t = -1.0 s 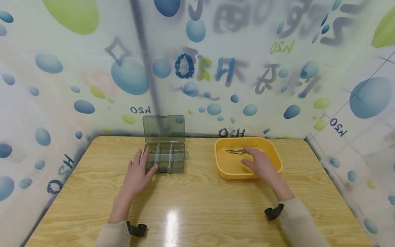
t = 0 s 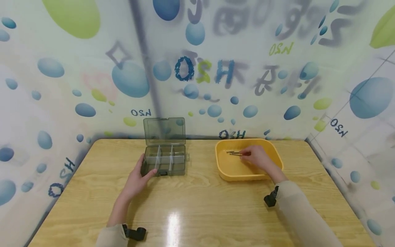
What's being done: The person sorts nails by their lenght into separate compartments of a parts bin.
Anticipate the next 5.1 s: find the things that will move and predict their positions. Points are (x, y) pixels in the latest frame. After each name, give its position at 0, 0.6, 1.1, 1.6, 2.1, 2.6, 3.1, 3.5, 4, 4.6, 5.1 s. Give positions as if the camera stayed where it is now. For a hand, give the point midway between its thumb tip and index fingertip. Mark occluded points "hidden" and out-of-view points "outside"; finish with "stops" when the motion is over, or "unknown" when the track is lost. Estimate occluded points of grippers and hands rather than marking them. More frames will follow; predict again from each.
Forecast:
metal nail: (236, 155) (235, 154) (235, 156) (235, 154) (233, 153) (227, 151) (211, 152) (195, 155) (186, 159) (183, 161) hidden
right hand: (237, 156) (235, 156) (235, 157) (235, 157) (233, 154) (228, 152) (212, 154) (197, 157) (185, 161) (181, 161) (180, 158)

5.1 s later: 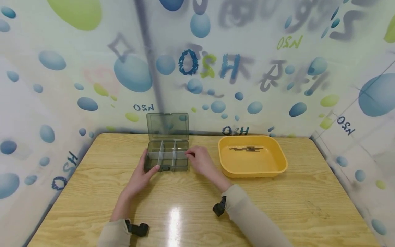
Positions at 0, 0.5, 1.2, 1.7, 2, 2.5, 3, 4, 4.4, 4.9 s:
right hand: (182, 154) (190, 152) (215, 145) (232, 142) (238, 144) (240, 148) (239, 150) stops

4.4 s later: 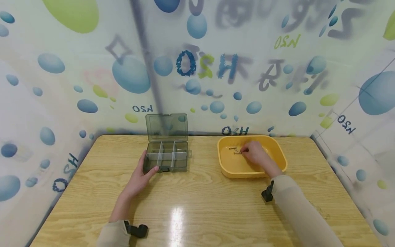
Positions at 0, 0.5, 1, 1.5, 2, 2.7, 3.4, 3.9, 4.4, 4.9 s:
metal nail: (238, 154) (236, 150) (234, 148) (226, 145) (214, 143) (198, 146) (186, 154) (182, 154) hidden hidden
right hand: (239, 153) (237, 152) (236, 150) (227, 147) (216, 147) (199, 149) (186, 155) (182, 155) (181, 155) (192, 153)

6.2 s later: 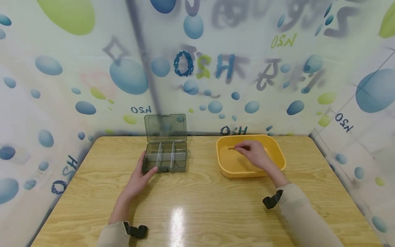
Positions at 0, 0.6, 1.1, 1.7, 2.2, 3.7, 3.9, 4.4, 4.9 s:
metal nail: (250, 155) (250, 155) (251, 155) (249, 156) (247, 154) (224, 150) (218, 150) (209, 148) (195, 149)
right hand: (233, 148) (246, 150) (250, 154) (249, 156) (247, 156) (225, 152) (220, 152) (210, 150) (196, 150)

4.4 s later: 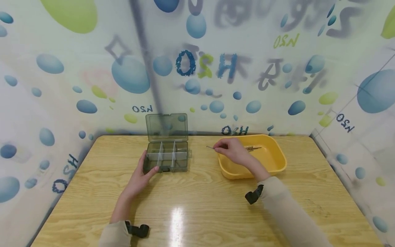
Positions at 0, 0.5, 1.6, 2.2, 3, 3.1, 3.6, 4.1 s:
metal nail: (210, 148) (196, 148) (182, 156) hidden hidden hidden hidden hidden
right hand: (211, 149) (197, 150) (179, 155) (183, 152) (223, 144) (228, 144) (244, 143) (251, 147)

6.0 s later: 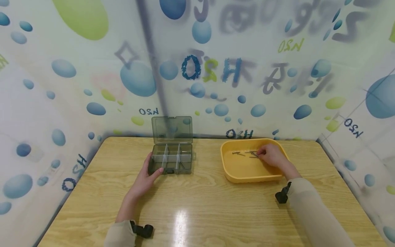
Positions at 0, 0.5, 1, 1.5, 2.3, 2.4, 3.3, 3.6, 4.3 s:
metal nail: (254, 154) (251, 153) (244, 151) (236, 149) (224, 148) (221, 148) (204, 149) (197, 151) (184, 155)
right hand: (255, 156) (251, 154) (245, 153) (236, 151) (224, 151) (222, 151) (203, 151) (196, 152) (183, 157)

